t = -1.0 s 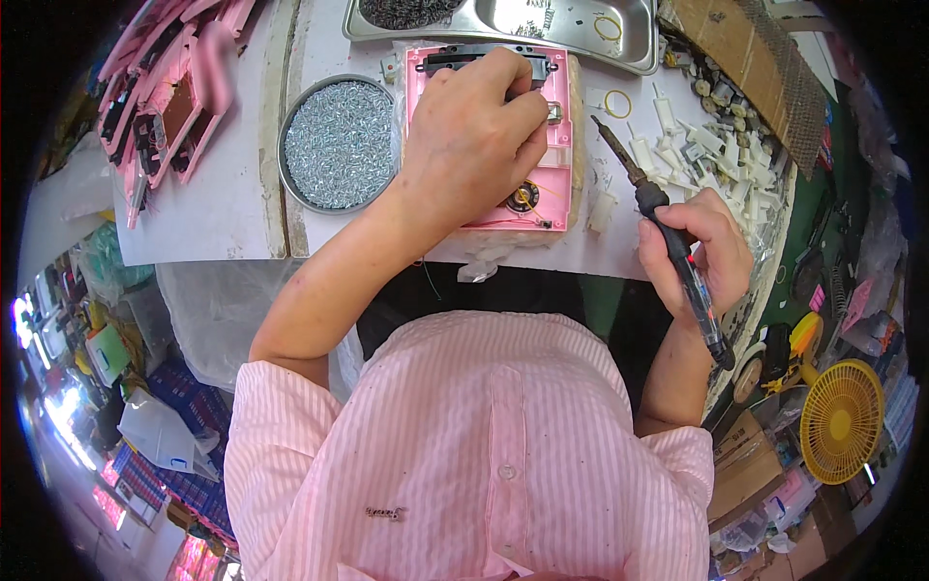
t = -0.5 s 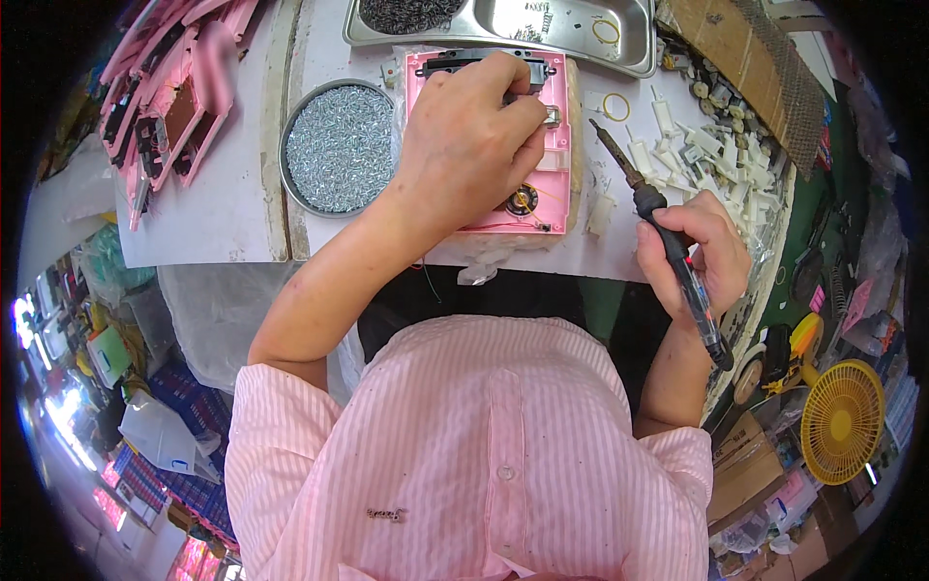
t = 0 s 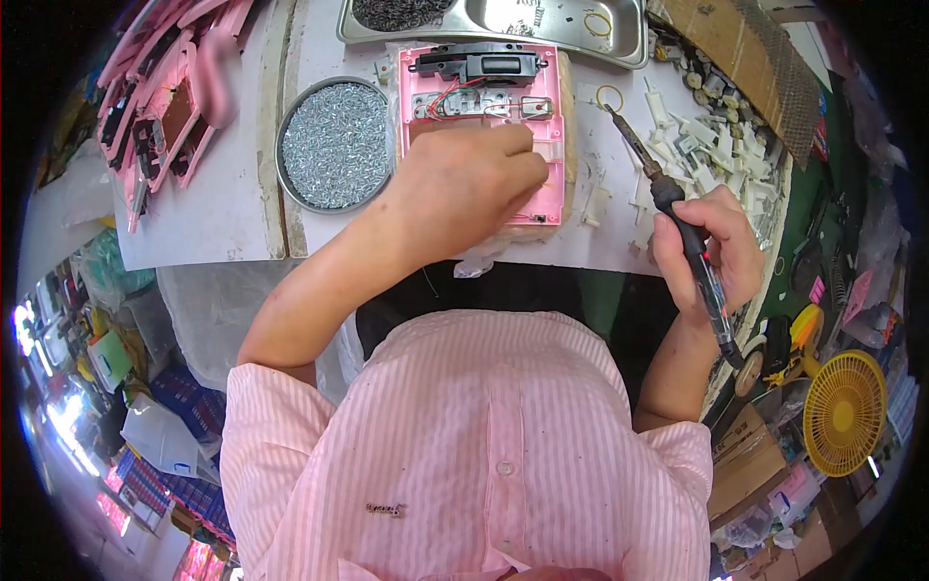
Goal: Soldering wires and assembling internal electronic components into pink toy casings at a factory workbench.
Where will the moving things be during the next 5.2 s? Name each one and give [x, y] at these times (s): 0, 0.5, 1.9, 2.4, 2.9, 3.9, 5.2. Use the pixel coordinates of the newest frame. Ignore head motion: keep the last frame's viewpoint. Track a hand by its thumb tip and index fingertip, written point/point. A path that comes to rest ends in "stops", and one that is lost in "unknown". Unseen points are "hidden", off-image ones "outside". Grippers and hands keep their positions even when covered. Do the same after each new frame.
black soldering iron: [679, 215] [678, 246] [684, 236] [682, 236] [644, 243] [796, 351] hidden
left hand: [517, 193]/[529, 180] [520, 175]/[524, 166] [518, 173]/[531, 148] [510, 187]/[532, 175] [500, 192]/[523, 173] [502, 188]/[503, 178] [492, 174]/[514, 150]
right hand: [656, 215]/[682, 207] [669, 255]/[691, 238] [686, 229]/[699, 222] [682, 238]/[699, 226] [630, 240]/[647, 228] [808, 341]/[809, 347] [537, 204]/[539, 172]

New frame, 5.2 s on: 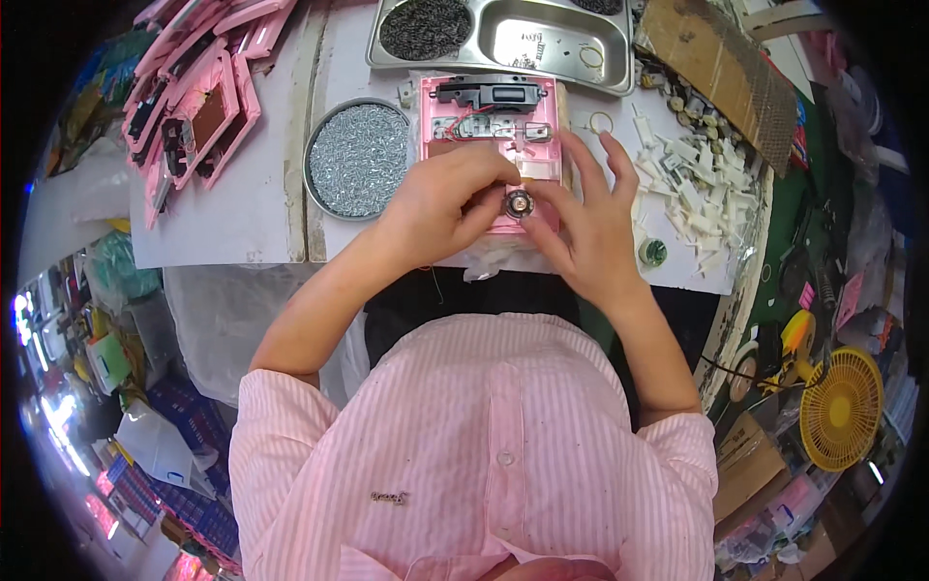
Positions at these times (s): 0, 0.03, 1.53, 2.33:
left hand: [494, 190]/[514, 167] [498, 186]/[518, 163] [485, 217]/[514, 154] [462, 225]/[475, 162]
right hand: [534, 217]/[536, 188] [533, 218]/[537, 190] [702, 157]/[705, 144] [672, 180]/[669, 146]

